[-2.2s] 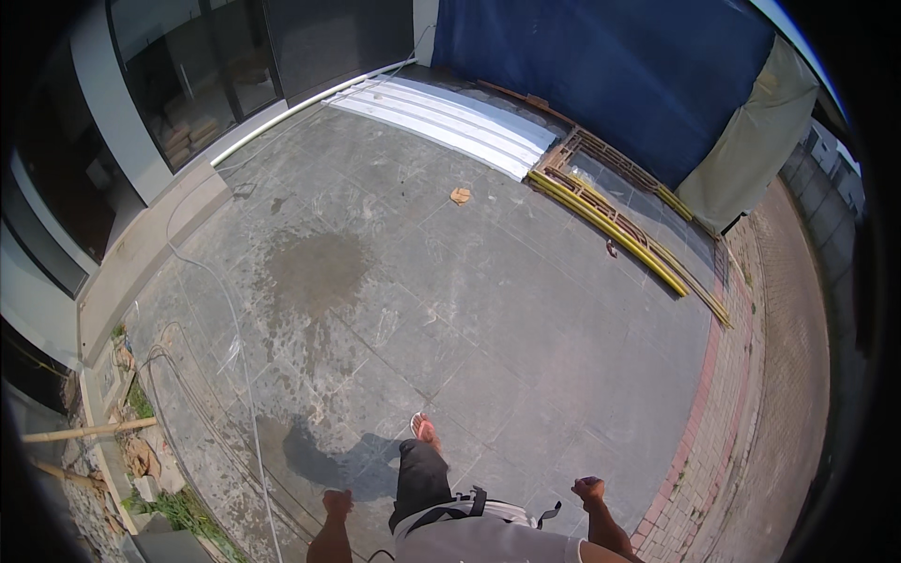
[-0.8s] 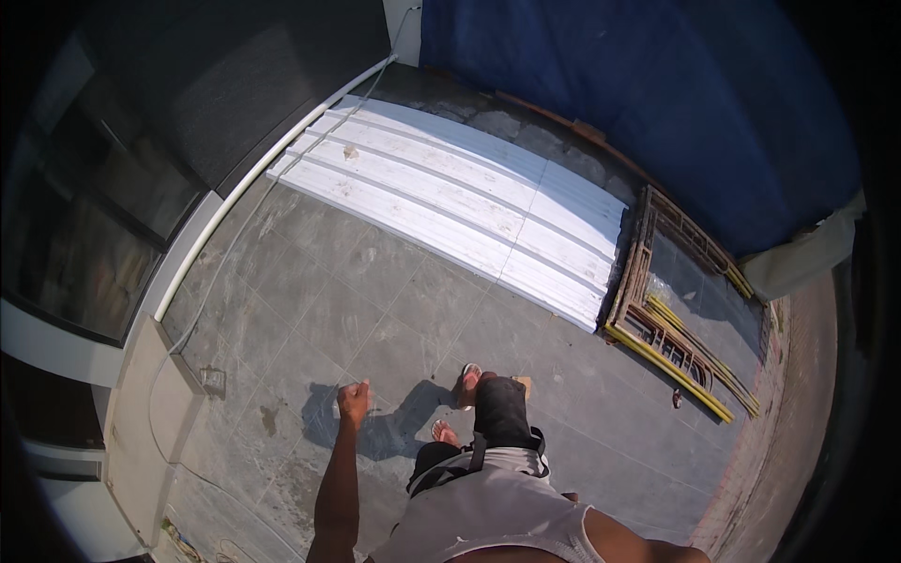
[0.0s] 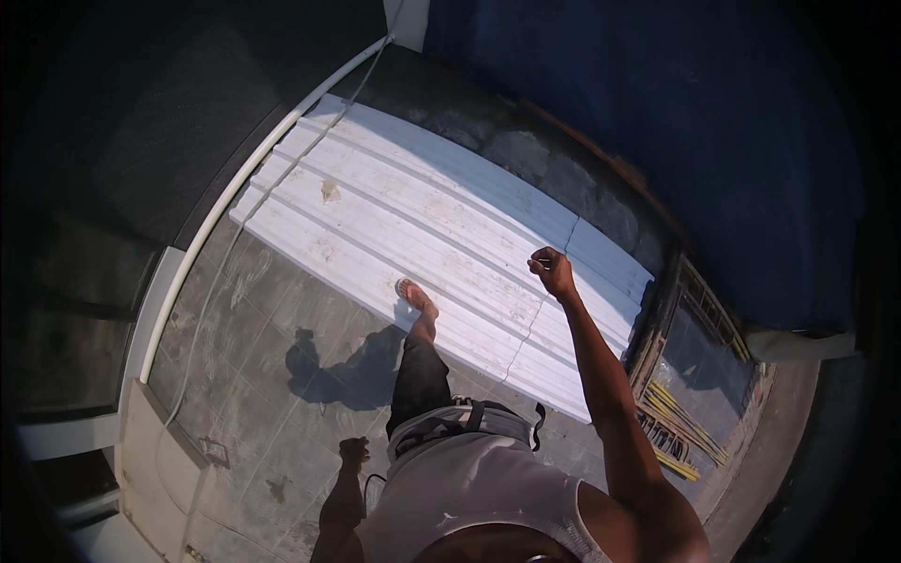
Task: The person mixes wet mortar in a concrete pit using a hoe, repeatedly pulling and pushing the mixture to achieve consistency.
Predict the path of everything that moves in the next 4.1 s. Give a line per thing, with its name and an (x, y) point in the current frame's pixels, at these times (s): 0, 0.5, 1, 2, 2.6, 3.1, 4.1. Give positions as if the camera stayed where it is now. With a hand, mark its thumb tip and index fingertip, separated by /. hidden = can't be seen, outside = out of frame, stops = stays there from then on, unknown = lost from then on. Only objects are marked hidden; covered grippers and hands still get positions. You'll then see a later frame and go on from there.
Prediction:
left hand: (363, 439)/(365, 443) (336, 172)/(339, 180) (362, 212)/(362, 217) (428, 110)/(432, 112) (538, 112)/(543, 118) (534, 149)/(535, 154) (498, 306)/(502, 303)
right hand: (526, 268)/(532, 260) (533, 330)/(535, 337) (484, 67)/(486, 72) outside outside (392, 128)/(394, 126) (319, 530)/(322, 533)

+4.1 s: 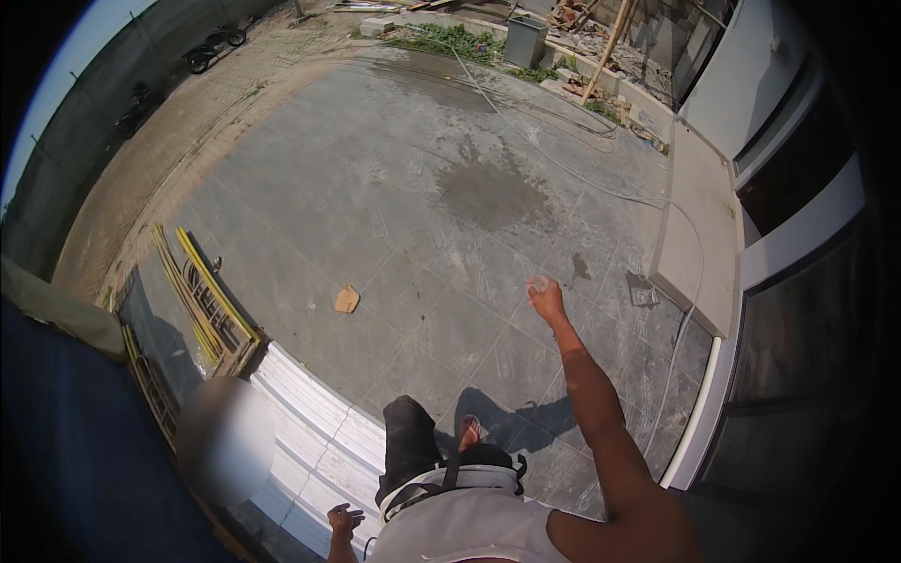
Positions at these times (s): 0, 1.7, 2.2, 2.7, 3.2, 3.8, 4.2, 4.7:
left hand: (350, 506)/(348, 503) (377, 73)/(377, 75) (386, 62)/(386, 64) (409, 24)/(410, 26) (425, 14)/(425, 17) outside/(463, 0) outside outside
right hand: (530, 290)/(528, 283) (469, 128)/(472, 131) (467, 33)/(468, 34) (460, 52)/(462, 54) (488, 25)/(489, 26) outside outside outside

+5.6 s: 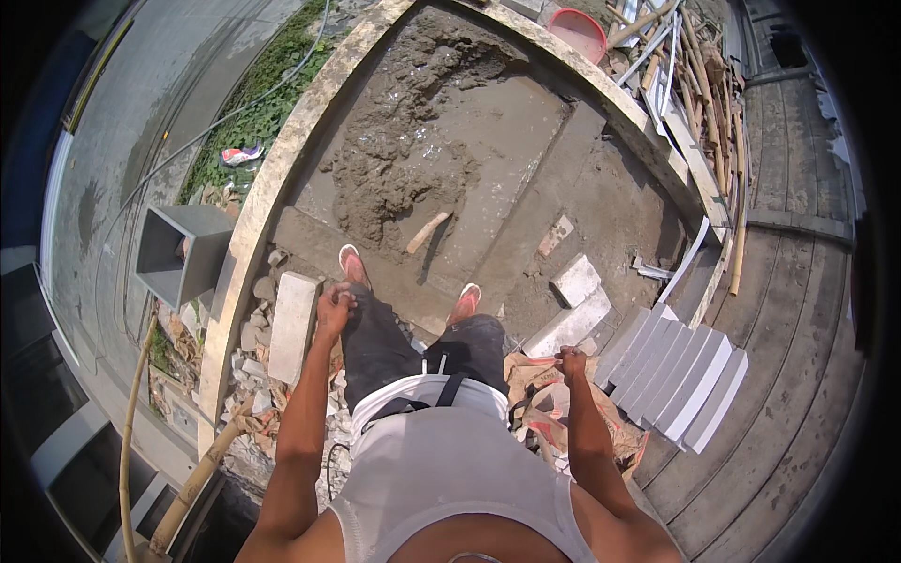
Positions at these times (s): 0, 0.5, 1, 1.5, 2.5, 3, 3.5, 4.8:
wooden-handled hoe: (425, 234) (425, 234) (450, 235) (445, 171) (431, 146) (370, 128) (428, 156) (430, 154)
left hand: (344, 289)/(346, 282) (412, 276)/(408, 269) (464, 271)/(453, 270) (482, 252)/(469, 251) (460, 224)/(453, 225) (420, 172)/(419, 175) (478, 225)/(471, 223) (475, 228)/(469, 227)
right hand: (561, 345)/(559, 344) (497, 242)/(502, 245) (446, 226)/(449, 240) (444, 195)/(448, 191) (425, 164)/(429, 155) (374, 136)/(379, 127) (429, 179)/(429, 168) (428, 177)/(431, 170)

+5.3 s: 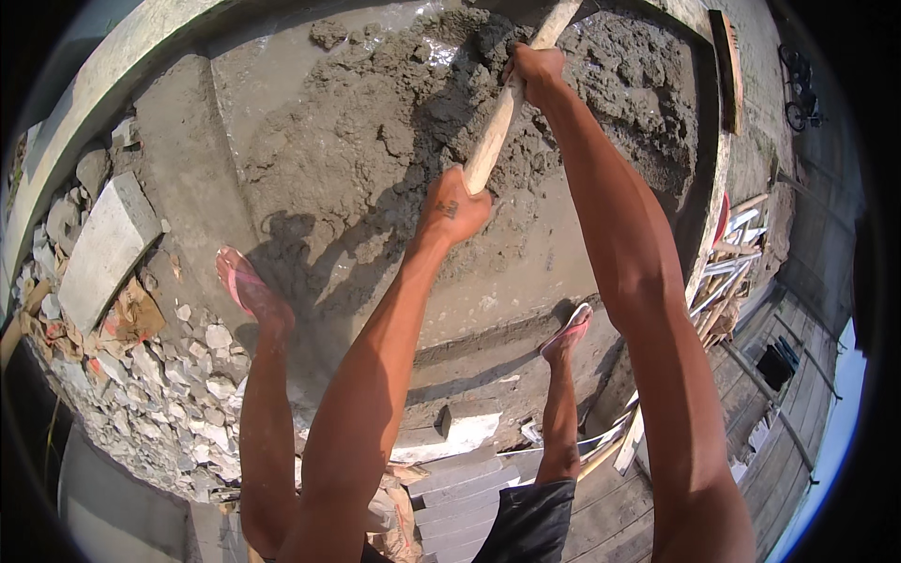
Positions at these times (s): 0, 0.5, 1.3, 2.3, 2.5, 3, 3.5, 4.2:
wooden-handled hoe: (528, 68) (460, 113) (517, 119) (464, 184) (483, 255) (421, 61) (361, 153) (446, 205)
left hand: (490, 196)/(476, 190) (455, 307)/(452, 309) (443, 310)/(434, 288) (453, 370)/(444, 358) (453, 424)/(446, 411) (386, 280)/(379, 268) (433, 344)/(427, 346) (433, 394)/(426, 374)
right hand: (513, 49)/(512, 62) (433, 135)/(443, 132) (475, 138)/(498, 135) (438, 212)/(451, 201) (448, 305)/(461, 289) (379, 103)/(403, 94) (362, 183)/(378, 170) (390, 268)/(405, 247)

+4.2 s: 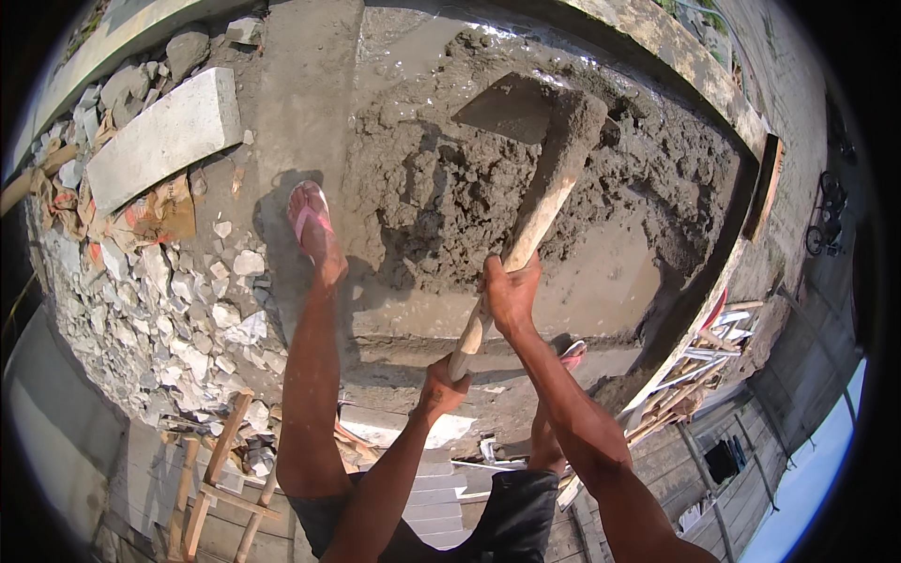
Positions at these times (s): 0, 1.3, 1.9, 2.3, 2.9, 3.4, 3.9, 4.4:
wooden-handled hoe: (535, 222) (453, 170) (547, 242) (483, 79) (425, 49) (451, 107) (485, 240) (524, 326)
left hand: (463, 374)/(459, 355) (464, 342)/(459, 345) (458, 372)/(453, 355) (346, 165)/(342, 157) (259, 137)/(256, 125) (451, 285)/(446, 290) (457, 397)/(453, 398) (454, 445)/(448, 436)
right hand: (485, 256)/(499, 243) (434, 200)/(445, 189) (492, 268)/(502, 267) (463, 65)/(481, 73) (400, 41)/(406, 50) (433, 124)/(435, 133) (454, 275)/(460, 269) (486, 350)/(492, 356)

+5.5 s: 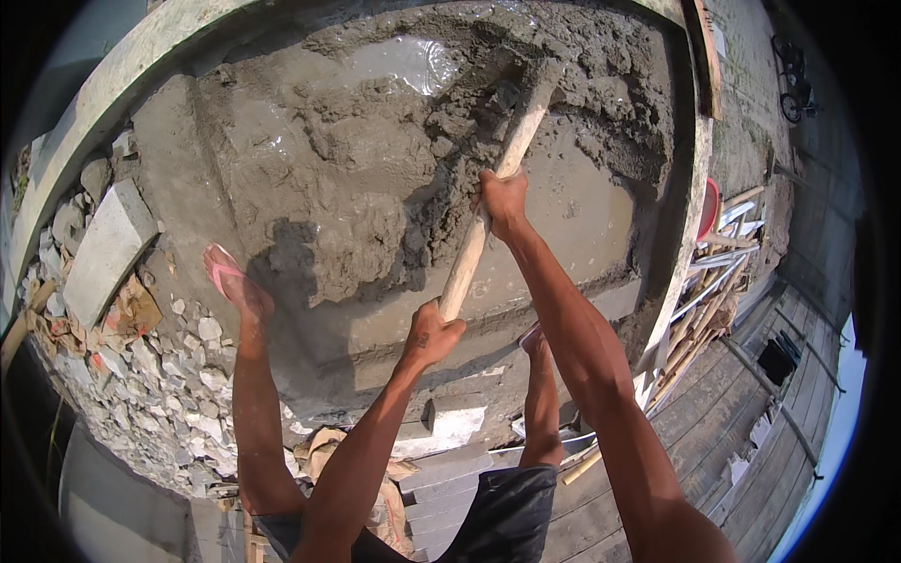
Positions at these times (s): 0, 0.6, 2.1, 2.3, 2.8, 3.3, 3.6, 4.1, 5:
wooden-handled hoe: (511, 158) (529, 96) (527, 177) (502, 233) (509, 299) (486, 185) (469, 314) (631, 223) (469, 383)
left hand: (459, 322)/(449, 321) (462, 262)/(453, 255) (488, 309)/(480, 316) (457, 380)/(449, 378) (434, 418)/(427, 402) (448, 339)/(439, 343) (421, 445)/(413, 432) (559, 307)/(545, 301) (361, 458)/(358, 445)
right hand: (481, 172)/(487, 172) (504, 102)/(520, 103) (502, 175)/(503, 181) (469, 246)/(472, 247) (473, 316)/(484, 306) (445, 195)/(455, 192) (441, 338)/(451, 328) (605, 209)/(606, 213) (426, 387)/(433, 381)

